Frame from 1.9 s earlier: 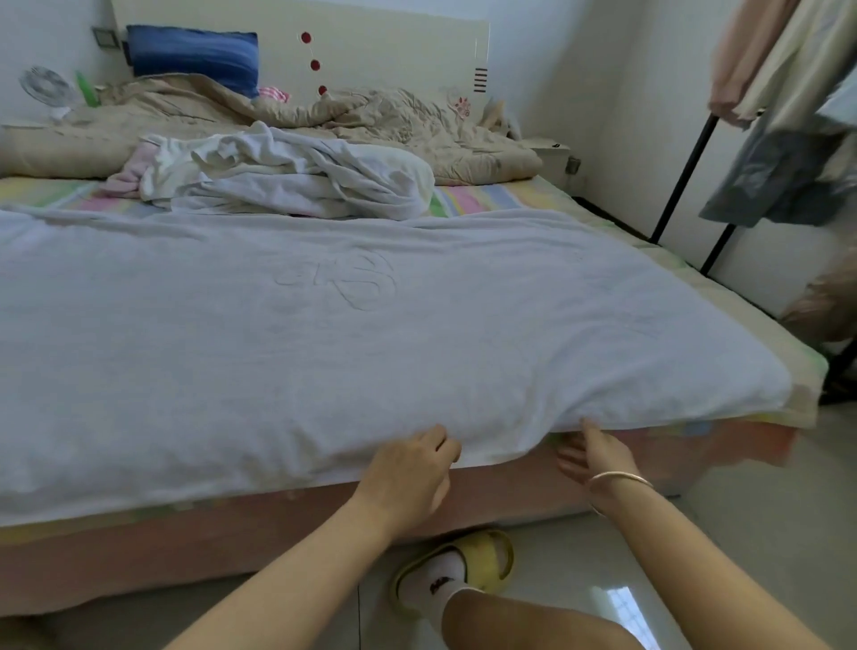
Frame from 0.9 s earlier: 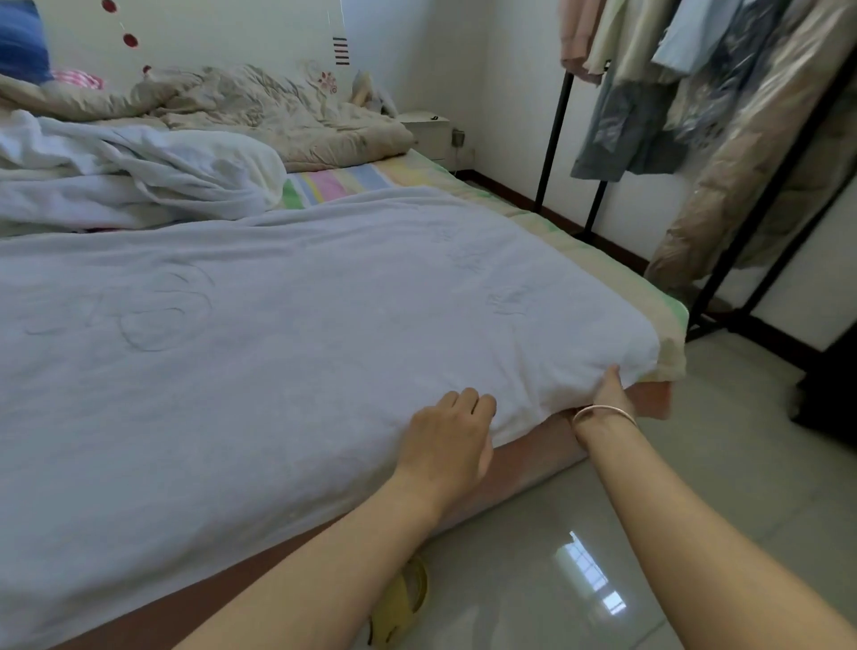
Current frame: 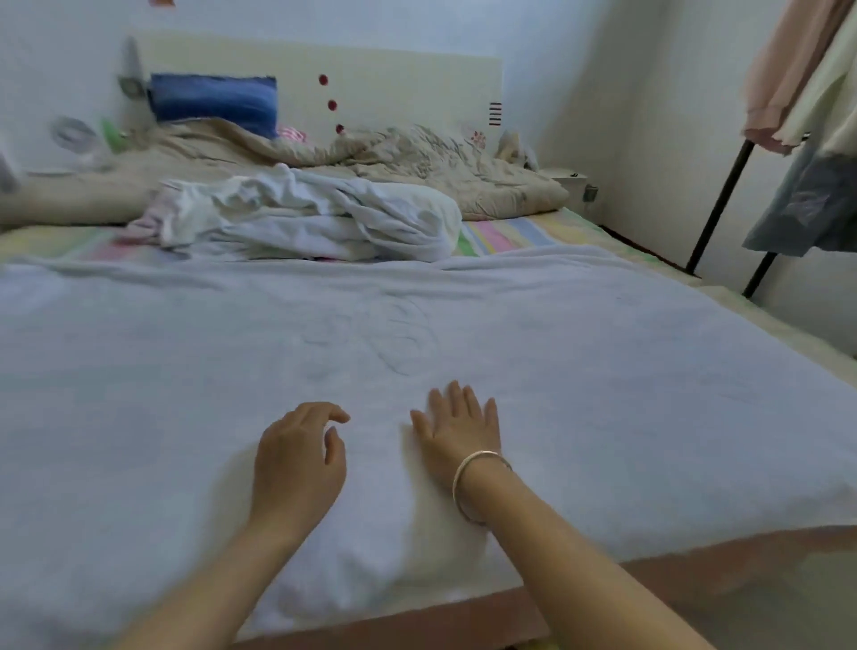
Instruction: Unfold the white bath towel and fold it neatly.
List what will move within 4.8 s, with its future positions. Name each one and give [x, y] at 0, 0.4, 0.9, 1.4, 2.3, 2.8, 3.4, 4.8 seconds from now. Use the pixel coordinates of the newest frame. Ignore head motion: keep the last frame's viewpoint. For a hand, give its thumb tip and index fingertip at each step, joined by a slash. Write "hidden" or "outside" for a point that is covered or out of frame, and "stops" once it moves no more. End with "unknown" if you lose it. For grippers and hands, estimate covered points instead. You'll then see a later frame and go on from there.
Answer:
white bath towel: [388, 402] [242, 382] [166, 338] [158, 314] [125, 323] [125, 321] [234, 311] [360, 306]
left hand: [327, 433]/[346, 421] [19, 402]/[5, 376] outside [42, 284]/[35, 282] [42, 285]/[9, 275] [50, 286]/outside [203, 298]/[214, 294] [335, 256]/[335, 255]
right hand: [418, 407]/[436, 382] [78, 393]/[117, 360] outside/[18, 328] [65, 278]/[67, 274] [80, 267]/[95, 247] [67, 272]/[82, 263] [235, 288]/[272, 283] [394, 261]/[393, 247]

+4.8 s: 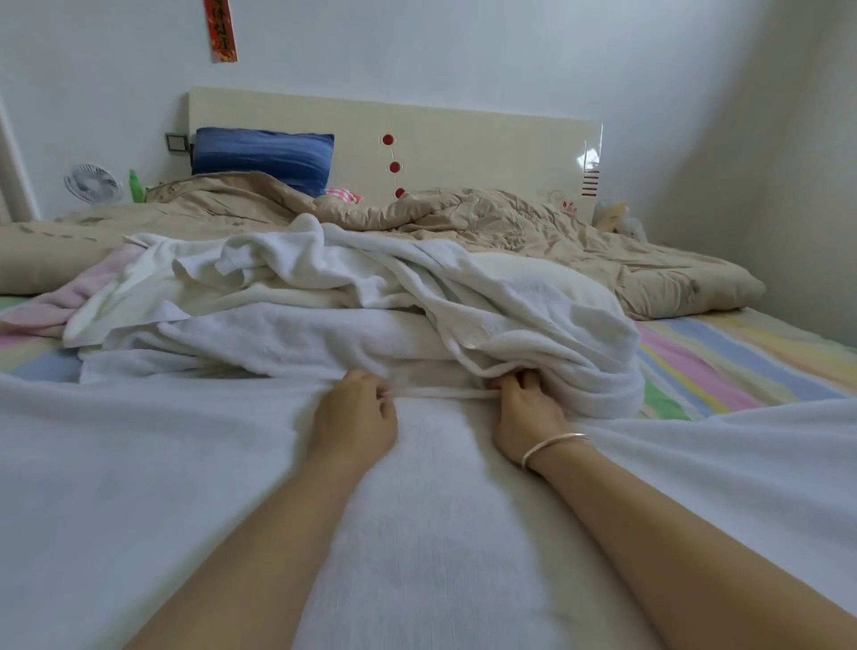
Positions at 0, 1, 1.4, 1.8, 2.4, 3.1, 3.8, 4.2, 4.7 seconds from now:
white bath towel: [428, 509] [615, 555] [620, 509] [604, 517] [640, 490] [692, 544] hidden hidden hidden
left hand: [387, 392]/[386, 387] [558, 437]/[594, 380] [550, 336]/[544, 292] [613, 373]/[622, 379] [589, 353]/[588, 347] [700, 493]/[622, 442] unknown
right hand: [508, 408]/[502, 374] [718, 466]/[691, 439] [655, 416]/[631, 412] [707, 410]/[673, 399] [750, 365]/[737, 361] [744, 500]/[725, 460] unknown

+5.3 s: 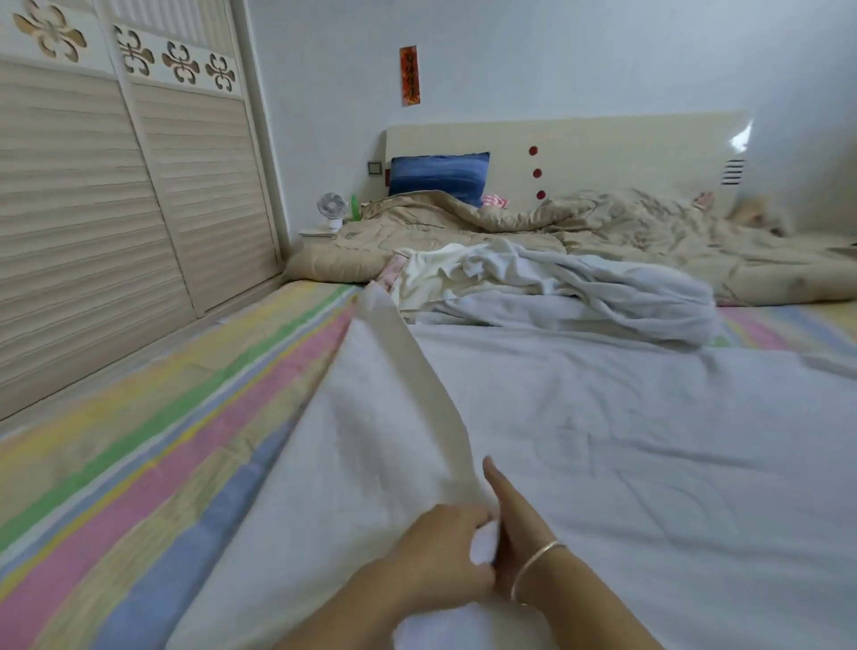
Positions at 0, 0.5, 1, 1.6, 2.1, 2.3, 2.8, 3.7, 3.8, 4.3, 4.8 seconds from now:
white bath towel: [562, 462] [855, 564] outside outside outside outside outside outside outside outside outside
left hand: [492, 551]/[492, 547] outside outside outside outside outside outside unknown
right hand: [475, 461]/[443, 496] outside outside outside outside outside outside unknown

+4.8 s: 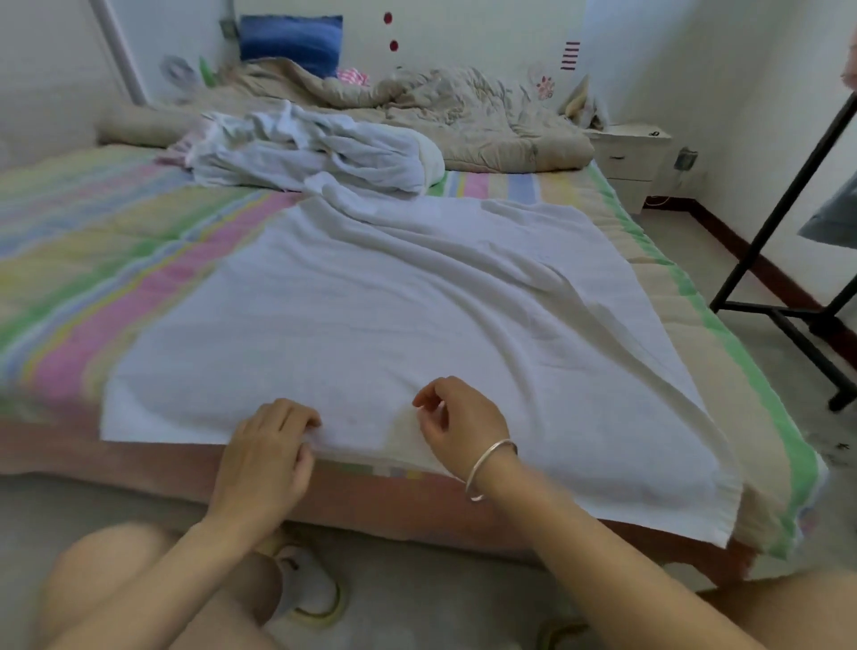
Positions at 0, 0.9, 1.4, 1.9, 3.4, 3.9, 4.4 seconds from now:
white bath towel: [415, 342] [378, 327] [384, 324] [410, 325] [442, 285] [441, 257] [423, 283]
left hand: [299, 456]/[313, 429] [96, 456]/[109, 440] [63, 444]/[67, 437] [172, 394]/[185, 385] [502, 259]/[498, 228] [510, 274]/[504, 247] [509, 287]/[500, 272]
right hand: [425, 403]/[415, 400] [357, 378]/[346, 380] [360, 378]/[348, 380] [347, 417]/[350, 380] [562, 251]/[560, 249] [538, 249]/[538, 256] [594, 256]/[592, 263]

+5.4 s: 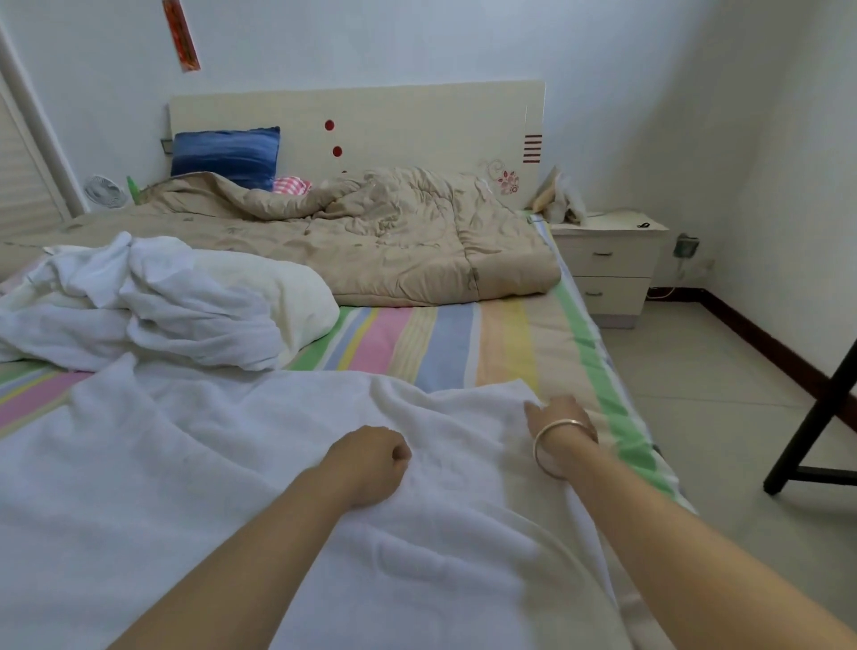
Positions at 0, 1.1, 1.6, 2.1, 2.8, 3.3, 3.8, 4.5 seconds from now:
white bath towel: [281, 489] [265, 487] [257, 492] [368, 475] [378, 467] [404, 475] [354, 505] outside
left hand: [402, 456]/[407, 456] [367, 465]/[374, 446] [362, 458]/[363, 428] [404, 402]/[395, 404] [389, 378]/[372, 370] [391, 374]/[389, 366] [459, 457]/[452, 428] outside
right hand: [529, 401]/[556, 408] [386, 466]/[412, 474] [387, 427]/[399, 431] [533, 404]/[546, 412] [539, 373]/[548, 386] [546, 382]/[557, 397] [552, 432]/[570, 458] [588, 639]/outside

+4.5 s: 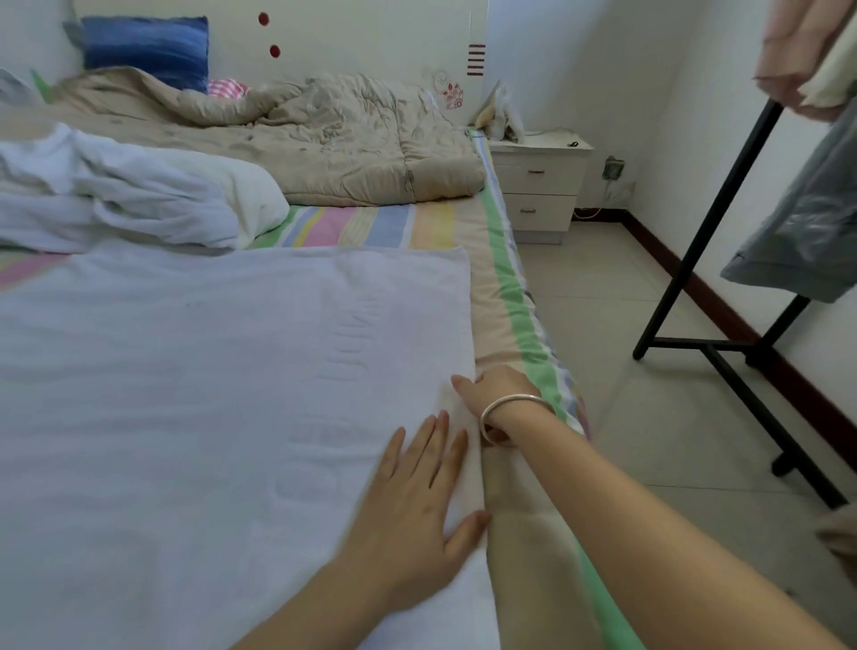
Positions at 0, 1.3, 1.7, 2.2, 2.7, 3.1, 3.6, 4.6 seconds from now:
white bath towel: [228, 436] [190, 361] [202, 331] [195, 310] [169, 318] [172, 319] [181, 313] [253, 328]
left hand: [484, 503]/[461, 438] [16, 340]/[30, 323] [83, 276]/[94, 259] [82, 270]/[89, 269] [84, 268]/[70, 259] [77, 267]/[74, 272] [77, 266]/[74, 269] [114, 274]/[131, 265]
right hand: [454, 373]/[476, 395] [111, 341]/[149, 314] [91, 304]/[117, 279] [138, 235]/[150, 242] [109, 209]/[123, 214] [113, 221]/[125, 216] [137, 278]/[159, 256] [279, 266]/[277, 263]

